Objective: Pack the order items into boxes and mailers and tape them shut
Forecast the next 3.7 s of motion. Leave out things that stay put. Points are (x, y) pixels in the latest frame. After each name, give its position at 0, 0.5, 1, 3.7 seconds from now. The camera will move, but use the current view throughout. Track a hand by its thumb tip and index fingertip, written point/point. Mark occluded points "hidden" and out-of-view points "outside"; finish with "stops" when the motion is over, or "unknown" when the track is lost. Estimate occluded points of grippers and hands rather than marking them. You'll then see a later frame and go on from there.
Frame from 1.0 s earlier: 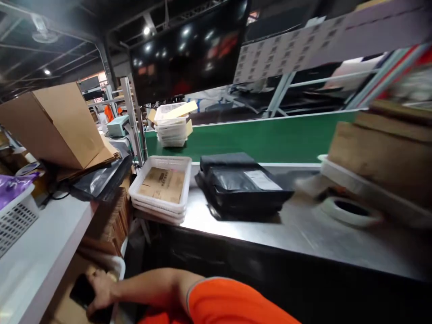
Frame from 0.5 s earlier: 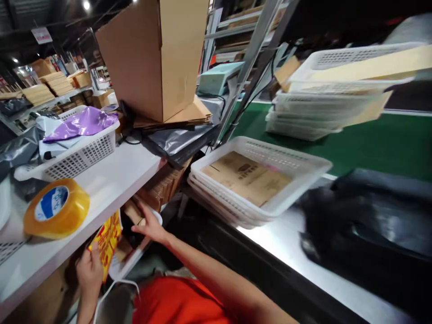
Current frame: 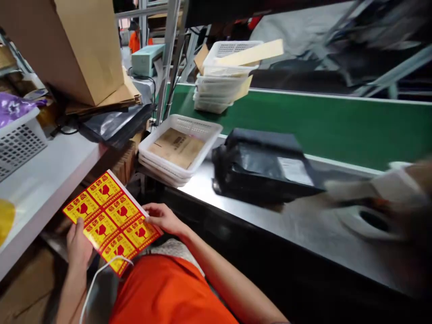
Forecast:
black smartphone: (96, 223) (105, 228) (105, 228) hidden
sheet of red and yellow fragile stickers: (112, 221) (183, 218) (210, 217) hidden
left hand: (83, 214)/(85, 212) (161, 203)/(157, 195) (180, 203)/(180, 198) unknown
right hand: (144, 219)/(137, 212) (229, 225)/(216, 212) (258, 220)/(247, 218) (320, 129)/(320, 122)

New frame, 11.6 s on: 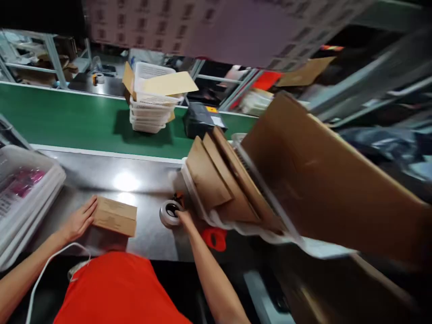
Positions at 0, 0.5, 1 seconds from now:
small printed cardboard box: (114, 219) (113, 226) (105, 225)
yellow tape dispenser with tape roll: (163, 210) (127, 218) (137, 218)
left hand: (91, 219)/(98, 205) (91, 221)/(100, 206) (102, 206)/(111, 214)

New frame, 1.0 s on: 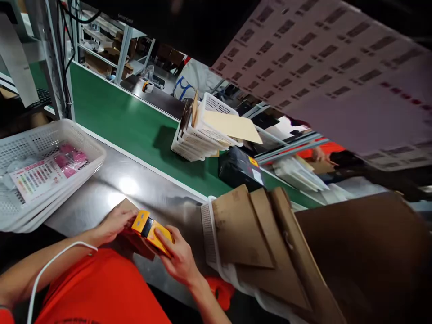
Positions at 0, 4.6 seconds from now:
small printed cardboard box: (134, 229) (124, 220)
pink packet with printed card: (49, 173) (63, 161)
clear plastic item bag: (10, 180) (40, 183)
left hand: (138, 210)/(140, 221) (36, 185)/(48, 156)
right hand: (165, 251)/(153, 230) (70, 150)/(70, 151)

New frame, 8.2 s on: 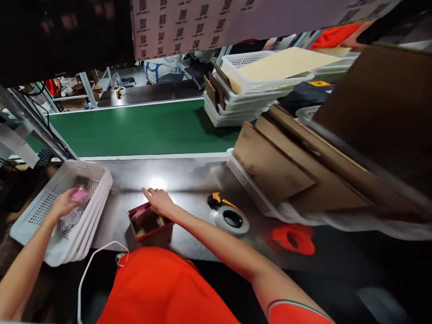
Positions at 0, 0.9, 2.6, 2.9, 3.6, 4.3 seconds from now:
clear plastic item bag: (71, 214) hidden (134, 222) hidden hidden hidden
small clear bag of pink items: (79, 195) (68, 221) (37, 196) (152, 221) stops
right hand: (151, 205)/(141, 191) (160, 210)/(155, 207) (140, 208)/(135, 209) (166, 211)/(167, 200) (161, 235)/(163, 227) (164, 222)/(164, 206)

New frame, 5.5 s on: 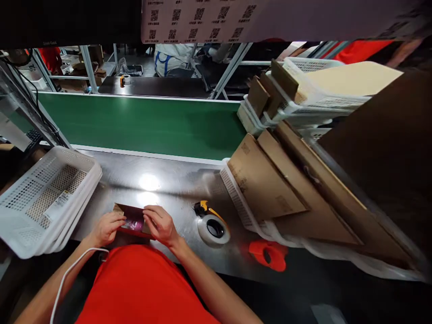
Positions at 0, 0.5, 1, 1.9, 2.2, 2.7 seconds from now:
left hand: (116, 223)/(126, 222) (117, 216)/(122, 212) (123, 222)/(122, 224) unknown
right hand: (144, 215)/(139, 212) (141, 219)/(143, 220) (144, 221)/(143, 222) (143, 224)/(143, 227) (142, 221)/(137, 216) (140, 233)/(143, 228)

